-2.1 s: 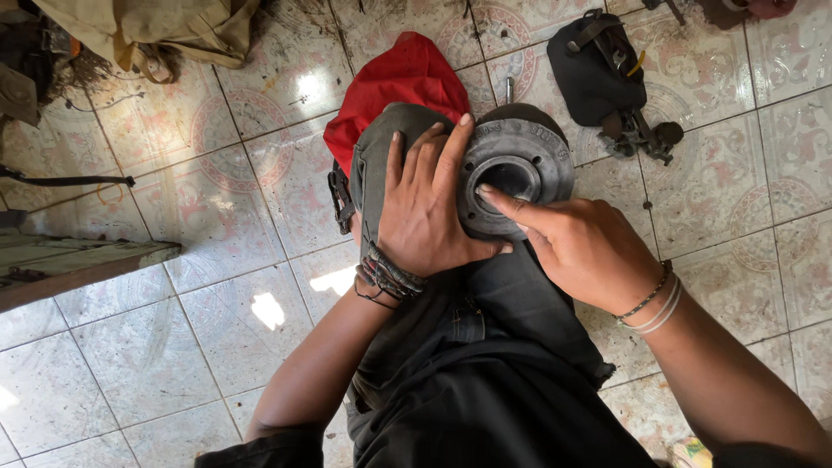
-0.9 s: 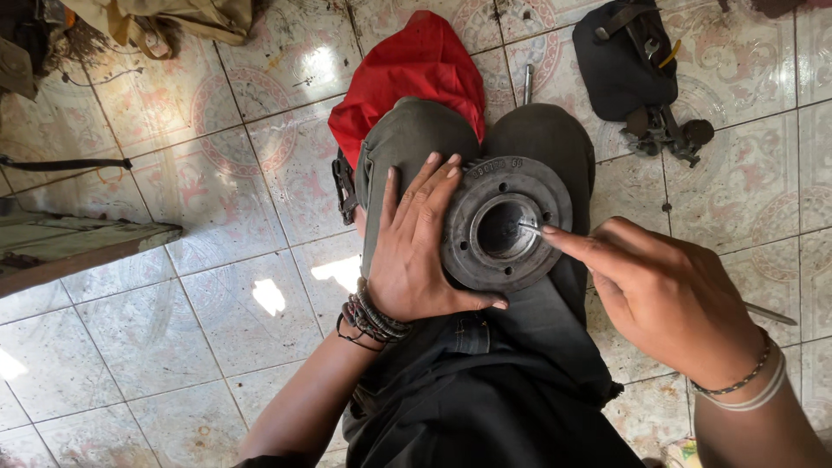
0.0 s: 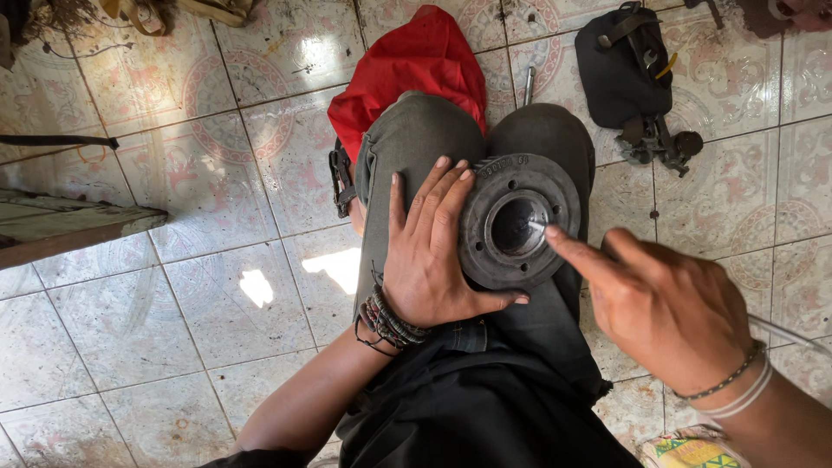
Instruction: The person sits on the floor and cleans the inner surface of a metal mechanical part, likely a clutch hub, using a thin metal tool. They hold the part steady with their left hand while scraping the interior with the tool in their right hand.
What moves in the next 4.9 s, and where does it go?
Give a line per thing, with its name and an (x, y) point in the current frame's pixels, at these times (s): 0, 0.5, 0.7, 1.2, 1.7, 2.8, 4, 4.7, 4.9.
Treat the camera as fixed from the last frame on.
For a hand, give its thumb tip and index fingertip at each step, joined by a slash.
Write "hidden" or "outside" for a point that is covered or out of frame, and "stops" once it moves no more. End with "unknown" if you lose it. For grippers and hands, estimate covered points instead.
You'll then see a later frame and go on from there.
long thin steel scraping tool: (682, 287) (681, 284) (682, 290) (674, 299) (676, 275) (672, 296) (652, 297) (642, 261) (625, 202)
right hand: (608, 270)/(552, 232) (609, 273)/(552, 238) (608, 282)/(549, 245) (601, 286)/(542, 248) (601, 265)/(547, 231) (610, 280)/(549, 240) (593, 276)/(544, 241) (578, 249)/(561, 213) (544, 216)/(559, 138)

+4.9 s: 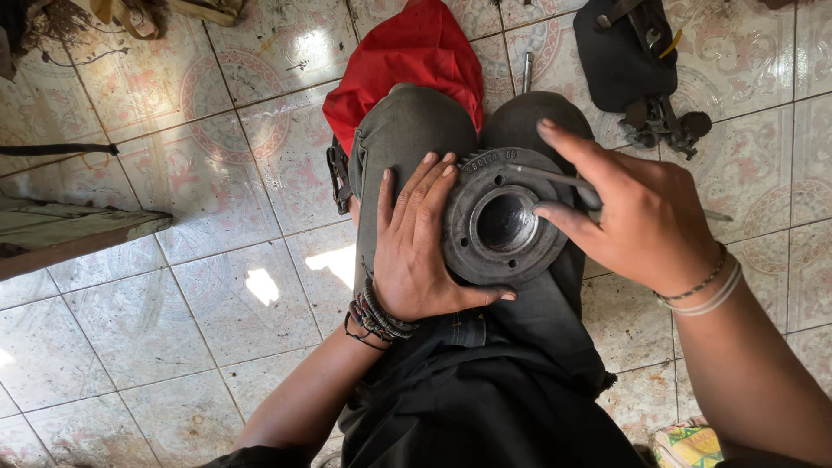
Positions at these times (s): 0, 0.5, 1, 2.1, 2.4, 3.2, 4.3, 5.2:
long thin steel scraping tool: (618, 192) (597, 189) (627, 158) (669, 229) (661, 202) (651, 175) (639, 154) (658, 176)
right hand: (536, 209)/(548, 127) (514, 249)/(524, 110) (534, 232)/(542, 67) (599, 243)/(557, 233) (592, 221)/(551, 233) (579, 219)/(547, 215) (554, 216)/(527, 227) (591, 222)/(585, 255)

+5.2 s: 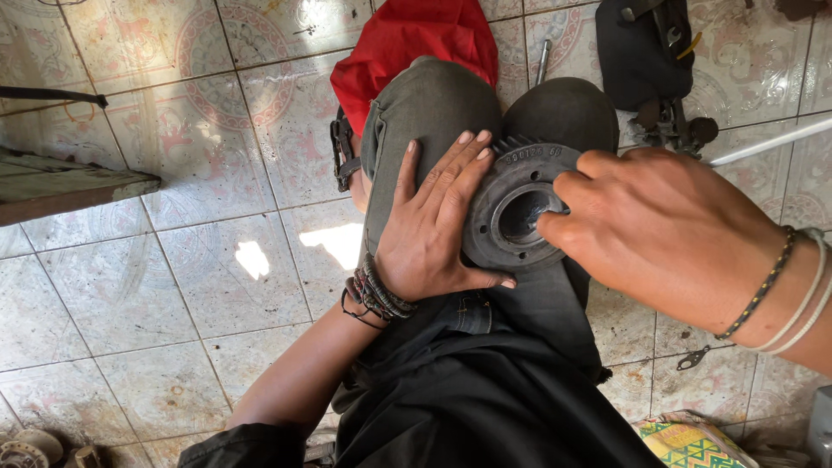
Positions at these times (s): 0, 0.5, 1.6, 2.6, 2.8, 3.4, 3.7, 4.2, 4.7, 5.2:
long thin steel scraping tool: (689, 172) (682, 153) (691, 114) (707, 118) (711, 121) (723, 145) (694, 160) (665, 200) (661, 214) (659, 219)
right hand: (612, 215)/(604, 248) (609, 208)/(598, 229) (598, 195)/(596, 225) (598, 201)/(581, 220) (607, 198)/(590, 219) (627, 187)/(602, 205) (592, 202)/(586, 230) (572, 218)/(546, 224) (571, 220)/(544, 227) (566, 229)/(542, 234)

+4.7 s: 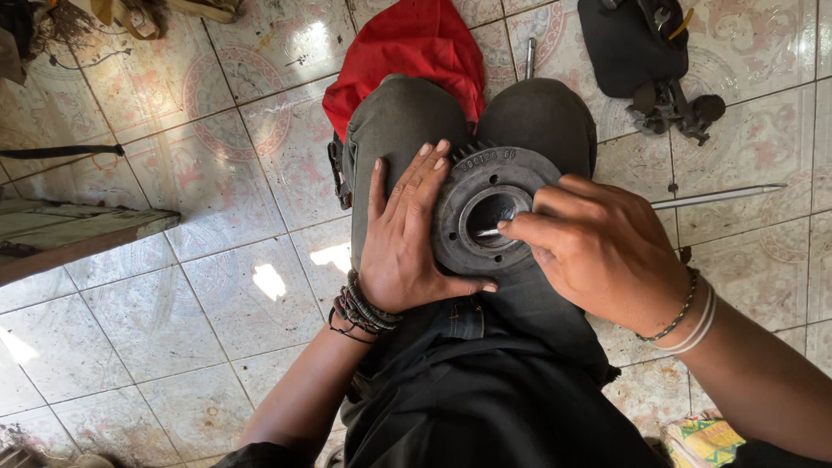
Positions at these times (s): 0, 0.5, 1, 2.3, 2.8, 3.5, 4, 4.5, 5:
long thin steel scraping tool: (630, 209) (629, 215) (641, 217) (632, 122) (605, 112) (618, 105) (604, 108) (620, 115) (596, 118)
right hand: (544, 223)/(516, 232) (541, 232)/(516, 239) (547, 236)/(527, 238) (548, 191)/(551, 227) (527, 204)/(542, 232) (556, 204)/(549, 229) (544, 204)/(539, 234) (550, 202)/(548, 235) (514, 217)/(530, 238)

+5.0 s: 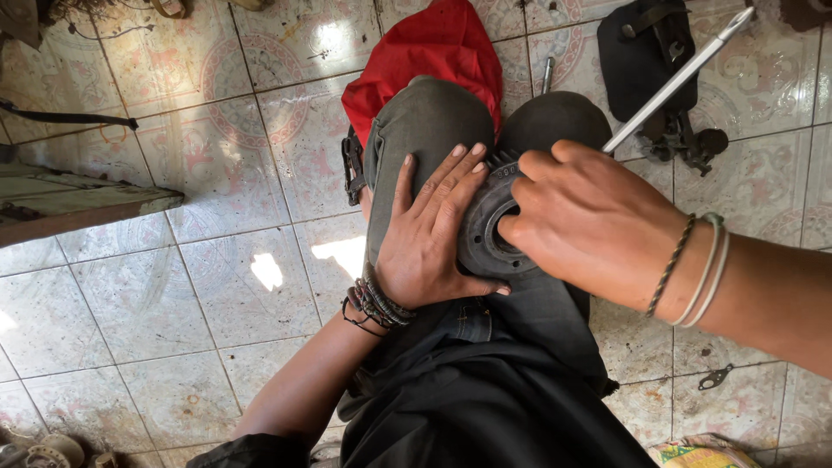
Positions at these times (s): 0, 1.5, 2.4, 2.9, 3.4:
long thin steel scraping tool: (624, 133) (675, 172) (670, 226) (677, 218) (653, 237)
right hand: (535, 222)/(548, 243) (573, 224)/(573, 253) (557, 230)/(529, 237) (564, 236)/(540, 231) (546, 235)/(515, 229)

